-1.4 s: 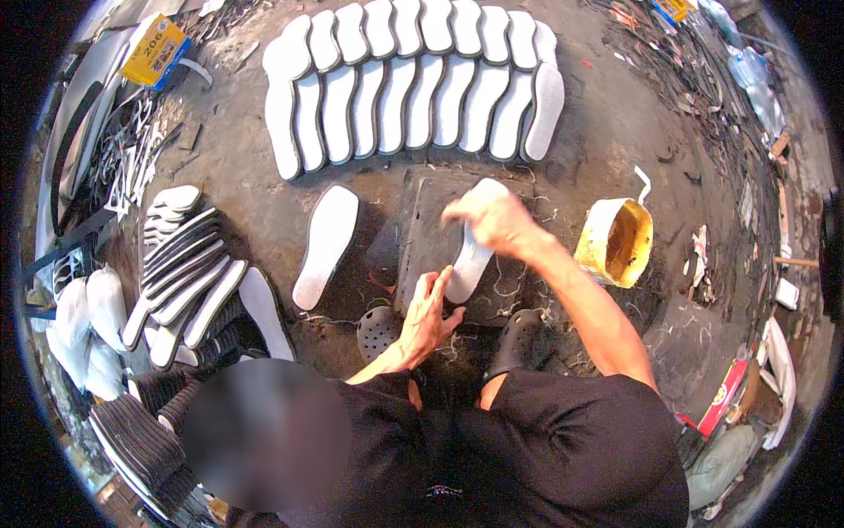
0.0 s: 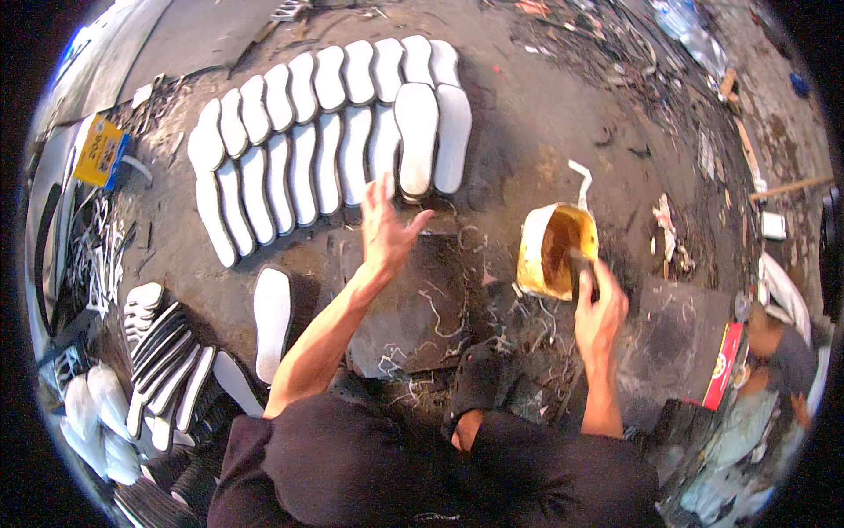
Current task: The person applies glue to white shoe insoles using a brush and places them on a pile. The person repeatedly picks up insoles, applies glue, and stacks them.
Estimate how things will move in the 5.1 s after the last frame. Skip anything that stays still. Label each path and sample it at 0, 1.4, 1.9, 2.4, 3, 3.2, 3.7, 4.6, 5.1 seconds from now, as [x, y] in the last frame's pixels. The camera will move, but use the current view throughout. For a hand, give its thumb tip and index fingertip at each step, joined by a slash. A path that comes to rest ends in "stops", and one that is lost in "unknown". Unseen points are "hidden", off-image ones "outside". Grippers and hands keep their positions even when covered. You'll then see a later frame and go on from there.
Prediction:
dark flat glue brush: [582, 272] [428, 248] [430, 260] [412, 327] [392, 253] [409, 249] [531, 249] [574, 232] [498, 301]
white insole with dark backing: [272, 321] [405, 297] [405, 297] [407, 284] [408, 298] [405, 289] [408, 285] [382, 148] [382, 148]
white insole with dark backing: hidden [333, 291] [333, 291] [333, 291] [333, 291] [333, 291] [333, 291] [324, 275] [390, 292]
left hand: [427, 212]/[382, 170] [413, 370]/[399, 325] [413, 366]/[399, 325] [396, 356]/[387, 318] [408, 356]/[388, 318] [397, 355]/[385, 321] [419, 350]/[385, 304] [335, 300]/[322, 289] [394, 322]/[367, 296]
right hand: [588, 273]/[594, 258] [430, 248]/[433, 235] [446, 272]/[422, 260] [436, 331]/[419, 323] [405, 255]/[386, 256] [418, 258]/[398, 248] [538, 245]/[543, 232] [574, 232]/[580, 218] [502, 297]/[501, 279]

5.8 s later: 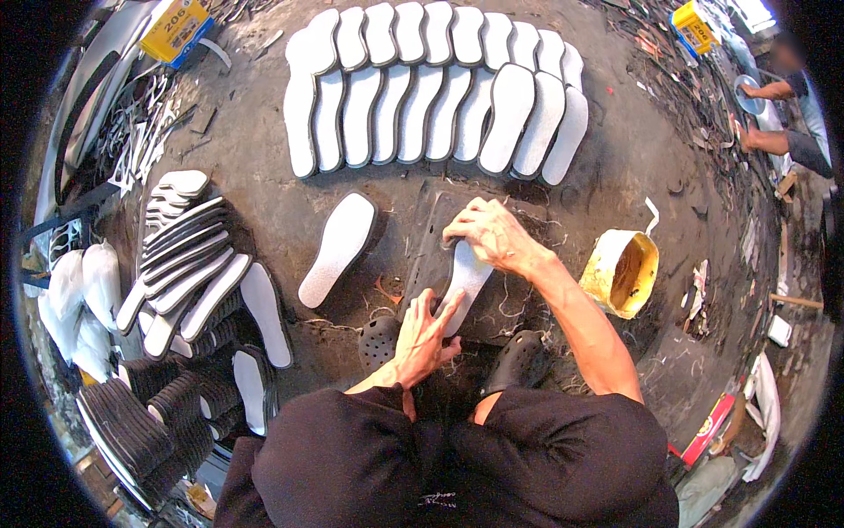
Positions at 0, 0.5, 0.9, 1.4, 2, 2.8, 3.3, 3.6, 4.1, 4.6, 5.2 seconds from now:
dark flat glue brush: [458, 238] [510, 215] [468, 326] [467, 217] [483, 294] [627, 307] [648, 271] [607, 323] [518, 233] [520, 236] [473, 322]
white insole with dark backing: [467, 275] [480, 253] [480, 254] [476, 266] [480, 255] [474, 108] stops
white insole with dark backing: [338, 248] [338, 248] [338, 248] [338, 248] [338, 248] [338, 248] [339, 241] [443, 240] [479, 270] [481, 271] [489, 254]
left hand: [454, 338]/[460, 289] [468, 325]/[469, 276] [445, 325]/[451, 285] [457, 326]/[455, 286] [433, 296]/[426, 273] [473, 175]/[448, 133] [339, 280]/[312, 246] [446, 294]/[431, 256] [457, 338]/[463, 290] [453, 340]/[464, 289] [447, 322]/[456, 279]
right hand: [479, 227]/[456, 222] [528, 232]/[512, 214] [483, 333]/[468, 318] [477, 222]/[458, 218] [485, 302]/[481, 283] [635, 308]/[641, 294] [657, 268]/[657, 263] [607, 319]/[606, 307] [517, 237]/[523, 220] [531, 249]/[515, 234] [487, 331]/[473, 318]

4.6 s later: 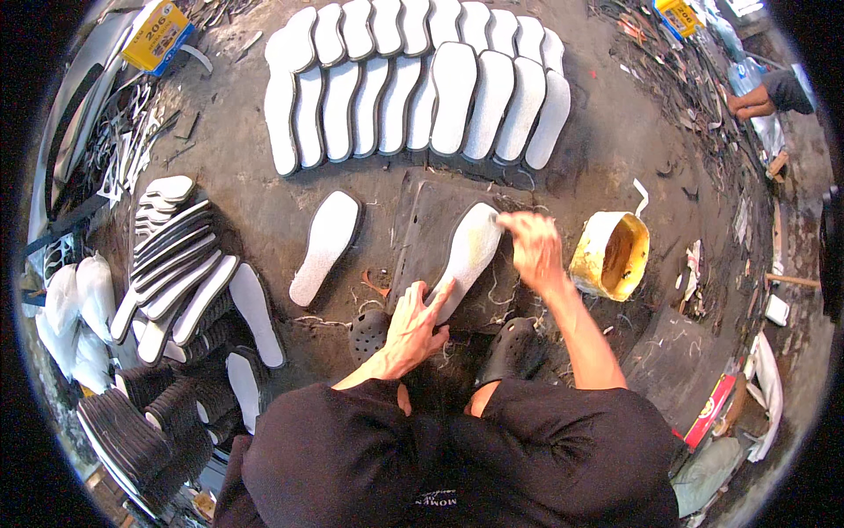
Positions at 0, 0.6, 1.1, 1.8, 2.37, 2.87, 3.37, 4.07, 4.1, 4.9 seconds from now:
dark flat glue brush: [506, 222] [463, 312] [456, 215] [470, 292] [577, 277] [474, 248] [568, 251] [616, 255] [616, 254] [625, 261]
white insole with dark backing: [468, 259] [475, 241] [470, 255] [474, 242] [473, 241] [470, 241] [415, 95] [323, 160] [322, 160] [414, 92]
left hand: [444, 331]/[452, 278] [437, 312]/[443, 269] [449, 314]/[446, 269] [413, 285]/[409, 256] [452, 308]/[429, 251] [453, 307]/[426, 255] [428, 152]/[383, 111] [386, 176]/[314, 188] [387, 175]/[313, 187] [436, 145]/[389, 118]
right hand: [518, 234]/[501, 220] [477, 320]/[462, 307] [465, 224]/[449, 220] [469, 299]/[459, 282] [577, 284]/[577, 264] [489, 252]/[482, 236] [577, 249]/[590, 233] [626, 254]/[634, 236] [625, 254]/[632, 236] [634, 263]/[640, 250]

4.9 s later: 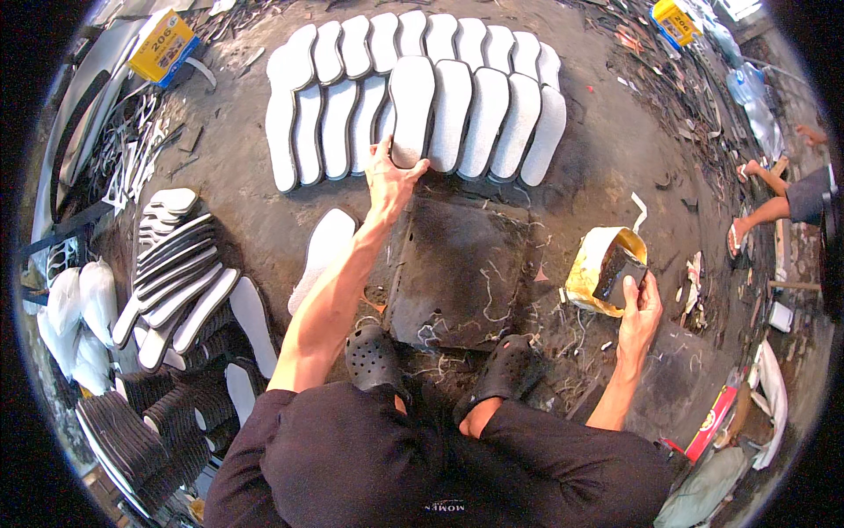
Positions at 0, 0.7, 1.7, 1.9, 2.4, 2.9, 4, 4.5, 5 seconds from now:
dark flat glue brush: [621, 276] [631, 265] [469, 218] [481, 221] [497, 221] [493, 213] [616, 263] [606, 313] [598, 304]
white insole with dark backing: [322, 255] [328, 256] [462, 275] [463, 274] [468, 259] [464, 259] [466, 260] [370, 112] [378, 113]
left hand: [432, 163]/[386, 136] [316, 300]/[291, 262] [449, 342]/[450, 294] [446, 346]/[449, 295] [446, 329]/[449, 279] [443, 332]/[435, 285] [457, 326]/[441, 273] [391, 175]/[342, 142] [324, 297]/[293, 283]
right hand: [630, 278]/[636, 265] [634, 261]/[642, 254] [479, 227]/[464, 213] [495, 224]/[476, 215] [509, 232]/[498, 215] [497, 214]/[496, 203] [621, 261]/[632, 249] [612, 316]/[617, 299] [604, 303]/[611, 289]

